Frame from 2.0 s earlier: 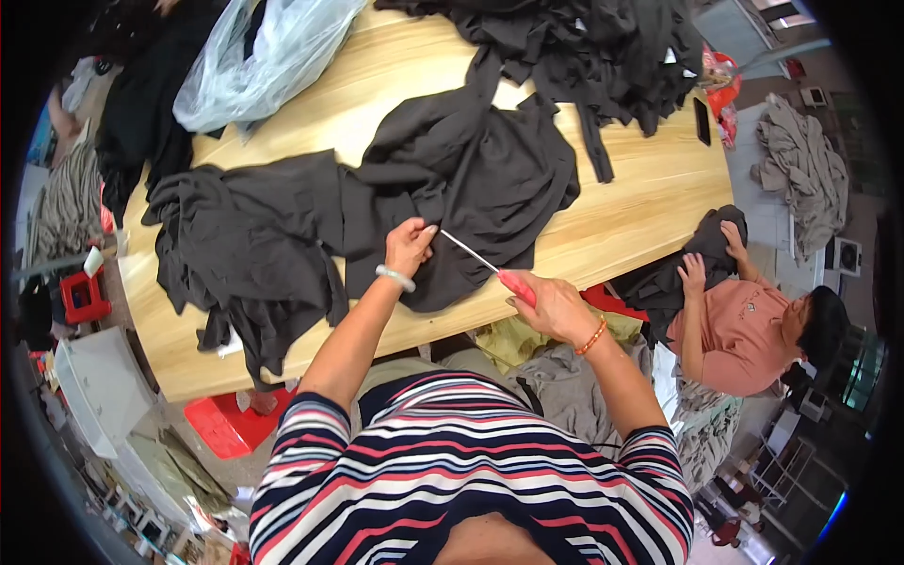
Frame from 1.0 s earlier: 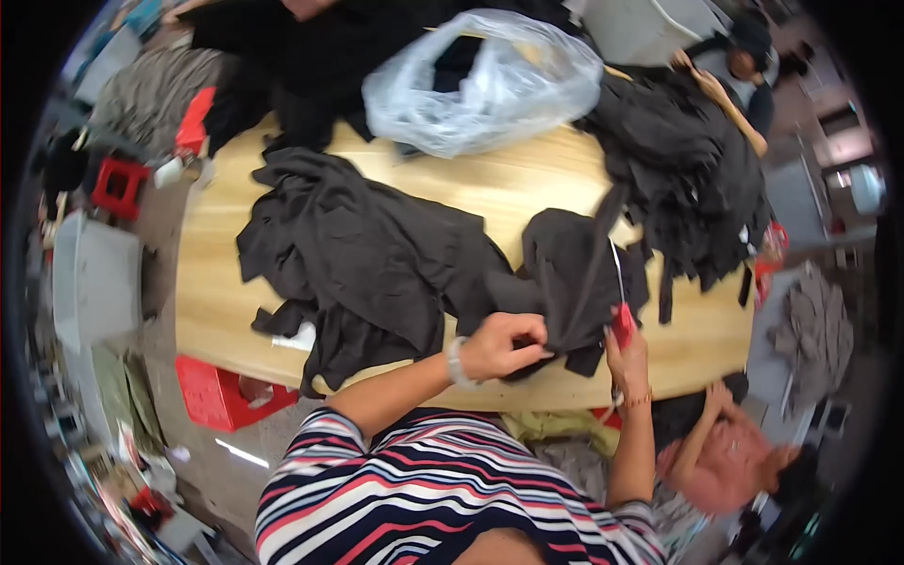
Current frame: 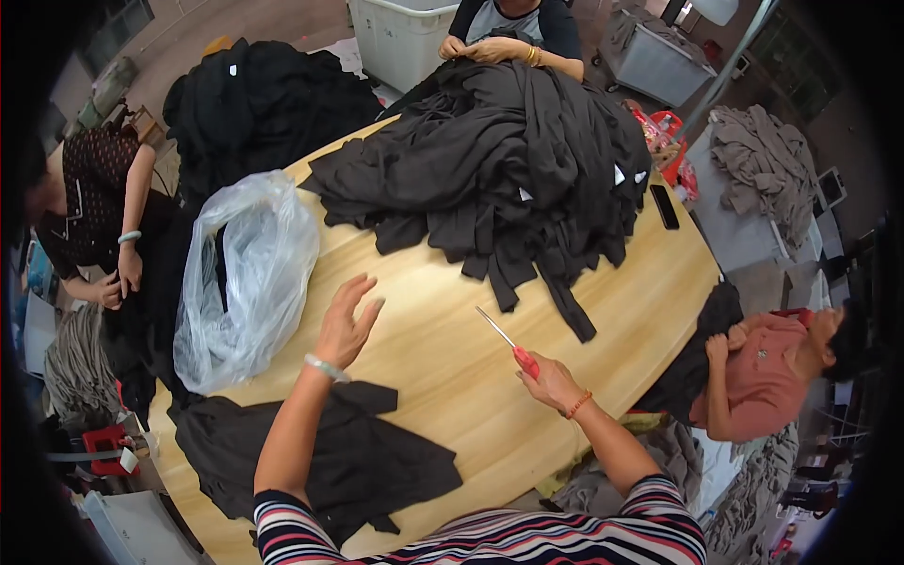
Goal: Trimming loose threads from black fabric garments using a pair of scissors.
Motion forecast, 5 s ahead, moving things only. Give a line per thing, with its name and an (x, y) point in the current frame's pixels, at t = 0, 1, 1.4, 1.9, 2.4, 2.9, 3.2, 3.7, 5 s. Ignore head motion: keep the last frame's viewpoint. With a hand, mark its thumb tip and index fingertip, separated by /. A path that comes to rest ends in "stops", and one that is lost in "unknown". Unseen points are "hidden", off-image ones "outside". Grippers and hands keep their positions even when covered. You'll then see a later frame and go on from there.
red-handled thread trimming tool: (518, 353) (543, 364) (505, 400) (553, 360) (561, 416) (550, 461) (530, 502) (516, 503) (483, 508)
black garment: hidden (439, 242) (473, 410) (489, 413) (488, 417) (494, 422) (498, 407) (493, 417) (494, 416)
left hand: (377, 303)/(369, 279) (413, 291)/(399, 274) (467, 443)/(462, 418) (429, 421)/(408, 393) (423, 434)/(419, 401) (461, 474)/(455, 453) (464, 450)/(455, 444) (454, 461)/(454, 447) (413, 443)/(411, 440)
right hand: (520, 374)/(524, 360) (545, 383)/(538, 369) (512, 420)/(507, 385) (545, 383)/(549, 362) (557, 434)/(557, 413) (554, 477)/(554, 455) (548, 515)/(543, 497) (531, 520)/(528, 506) (505, 519)/(499, 503)

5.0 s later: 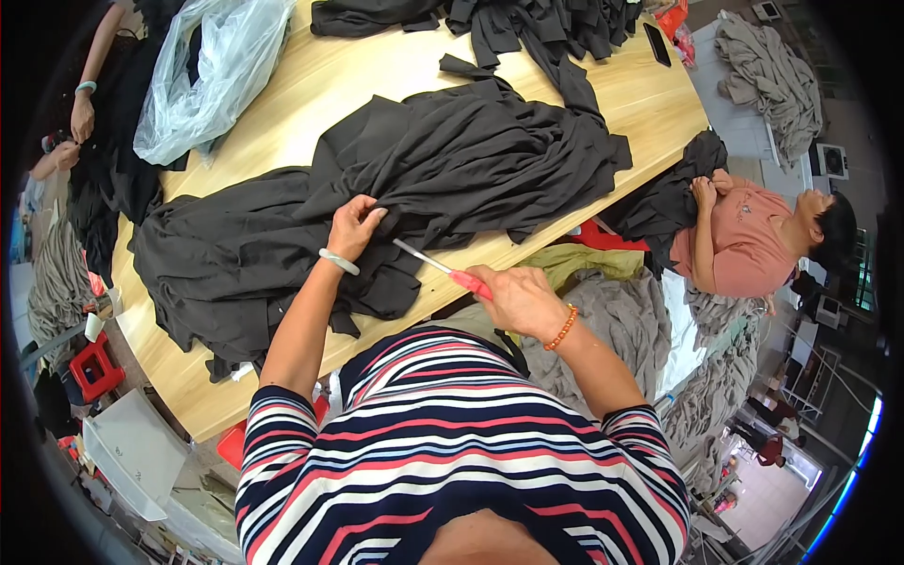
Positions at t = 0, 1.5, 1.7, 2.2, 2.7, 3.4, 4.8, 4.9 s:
red-handled thread trimming tool: (460, 277) (531, 218) (563, 169) (495, 221) (466, 250) (511, 234) (448, 268) (454, 265)
black garment: (473, 177) (476, 169) (470, 257) (285, 247) stops
black garment: hidden hidden (418, 136) (418, 136) (465, 149) (469, 143) (482, 149) (482, 150)
left hand: (383, 211)/(381, 208) (408, 239)/(408, 225) (325, 352)/(318, 339) (220, 228)/(211, 214) (398, 183)/(401, 187) (437, 197)/(426, 204) (376, 202)/(382, 212) (374, 200)/(380, 208)
right hand: (486, 292)/(479, 272) (533, 242)/(532, 215) (551, 196)/(557, 165) (509, 243)/(505, 224) (485, 273)/(479, 251) (524, 254)/(520, 234) (471, 285)/(469, 270) (476, 281)/(473, 265)

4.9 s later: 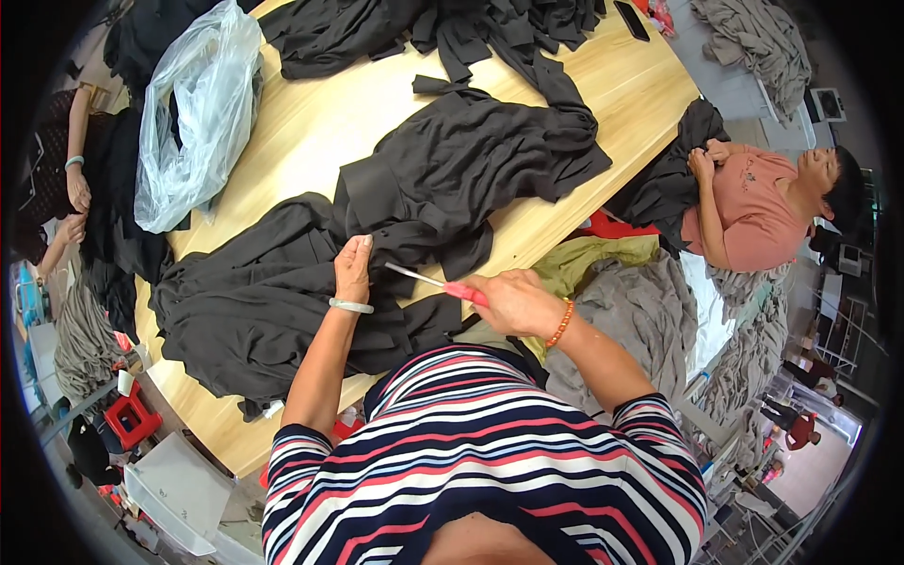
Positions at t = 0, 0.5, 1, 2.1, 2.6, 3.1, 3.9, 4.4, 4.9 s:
red-handled thread trimming tool: (453, 288) (508, 222) (426, 251) (513, 153) (619, 60) (544, 153) (604, 152) (536, 243) (519, 246)
black garment: (459, 172) (463, 168) (278, 336) (267, 309) stops
black garment: hidden hidden (445, 166) (478, 159) (443, 112) (461, 147) (485, 156) (494, 156) (497, 158)
left hand: (369, 234)/(377, 241) (384, 203)/(360, 224) (89, 385)/(87, 378) (441, 214)/(401, 186) (298, 181)/(311, 122) (418, 263)/(424, 225) (411, 239)/(408, 220) (473, 212)/(479, 178) (460, 213)/(467, 181)
right hand: (477, 301)/(473, 286) (521, 245)/(514, 219) (461, 267)/(445, 234) (500, 181)/(516, 155) (612, 89)/(608, 56) (546, 173)/(546, 144) (595, 176)/(605, 151) (543, 262)/(548, 246) (531, 263)/(540, 252)

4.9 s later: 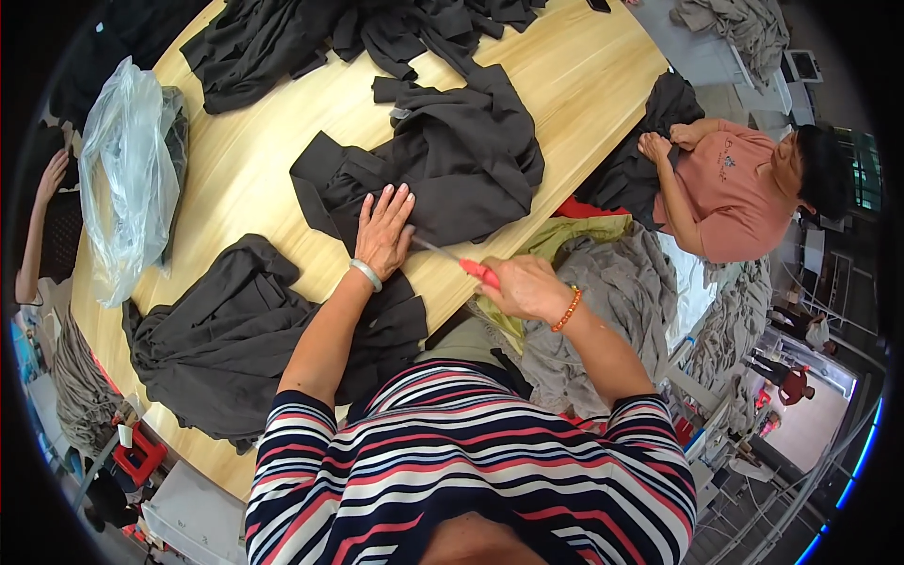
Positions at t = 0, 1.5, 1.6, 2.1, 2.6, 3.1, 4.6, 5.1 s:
red-handled thread trimming tool: (470, 267) (465, 242) (468, 231) (465, 238) (413, 220) (421, 227) (251, 239) (231, 282)
stack of black garments: (233, 342) (233, 342) (233, 342) (233, 342) (233, 342) (233, 342) (273, 325) (272, 311)
black garment: (438, 172) (433, 180) (430, 174) (434, 177) (433, 177) (430, 176) (227, 339) (276, 319)
left hand: (408, 230)/(411, 196) (347, 176)/(346, 180) (386, 179)/(362, 183) (356, 200)/(353, 196) (357, 208)/(353, 202) (359, 207)/(357, 198) (208, 391)/(219, 394) (216, 348)/(224, 325)
right hand: (485, 285)/(494, 269) (477, 261)/(475, 237) (480, 254)/(477, 231) (478, 257)/(478, 237) (436, 241)/(441, 220) (441, 248)/(444, 226) (265, 259)/(254, 231) (248, 306)/(232, 273)

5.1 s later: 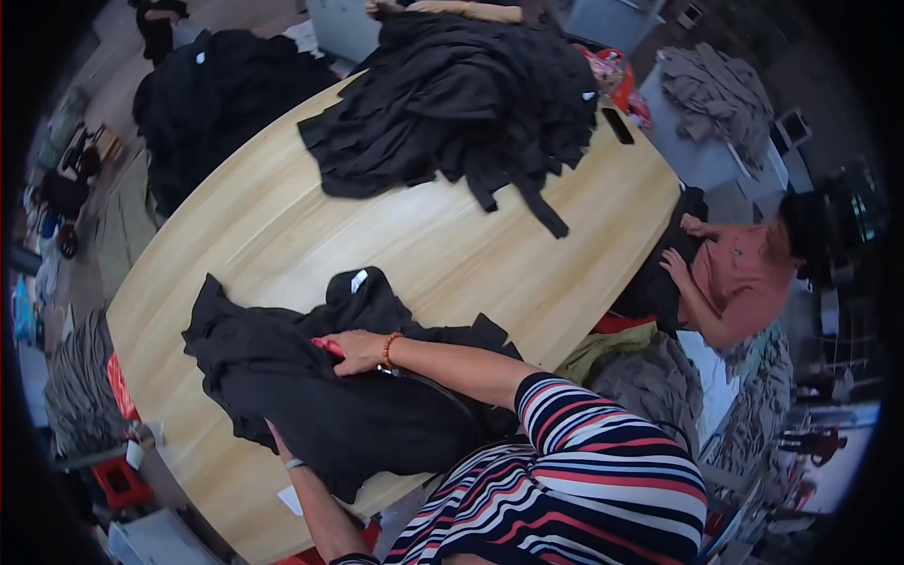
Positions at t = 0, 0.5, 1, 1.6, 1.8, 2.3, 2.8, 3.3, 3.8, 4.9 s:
red-handled thread trimming tool: (325, 345) (548, 297) (659, 248) (669, 258) (651, 251) (638, 252) (577, 250) (499, 306) (499, 321) (450, 370)
stack of black garments: (339, 388) (456, 293) (624, 215) (627, 226) stops
black garment: (360, 388) (486, 282) (627, 212) (625, 212) (625, 212) (625, 212) hidden hidden hidden hidden
bunch of black garments: (410, 120) (410, 120) (410, 120) (392, 142) (406, 145) (410, 156) (429, 239) (401, 290) stops
left hand: (271, 407)/(285, 389) (371, 308)/(390, 294) (627, 201)/(588, 178) (452, 121)/(429, 66) (451, 145)/(418, 108) (381, 166)/(360, 140) (409, 338)/(379, 318) (342, 387)/(307, 367) (381, 424)/(369, 414) (269, 395)/(264, 386)
right hand: (340, 369)/(324, 337) (528, 325)/(525, 274) (650, 256)/(649, 257) (659, 262)/(660, 247) (642, 257)/(642, 242) (629, 262)/(628, 248) (576, 264)/(571, 247) (508, 325)/(502, 300) (509, 338)/(497, 316) (468, 381)/(452, 362)

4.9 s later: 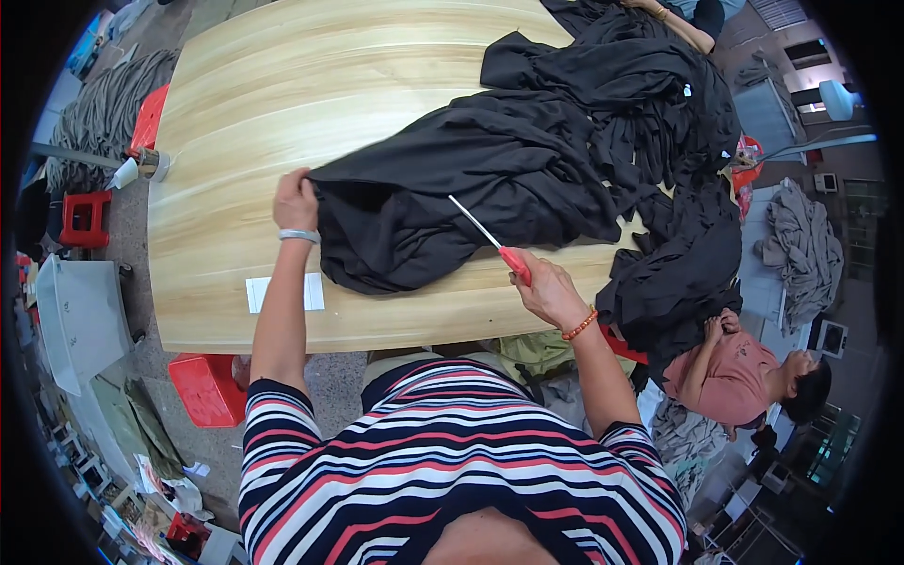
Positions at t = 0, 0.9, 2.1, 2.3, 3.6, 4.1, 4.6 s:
red-handled thread trimming tool: (506, 254) (465, 220) (485, 239) (487, 243) (491, 255) (485, 280) (481, 279)
left hand: (307, 180)/(308, 170) (426, 218)/(427, 194) (412, 230)/(391, 210) (413, 216)/(397, 204) (409, 215)/(391, 201) (394, 202)/(405, 197) (395, 201)/(413, 201)
right hand: (515, 274)/(512, 249) (475, 240)/(490, 231) (491, 257)/(497, 241) (492, 262)/(496, 244) (497, 276)/(501, 260) (499, 302)/(503, 290) (494, 299)/(501, 285)

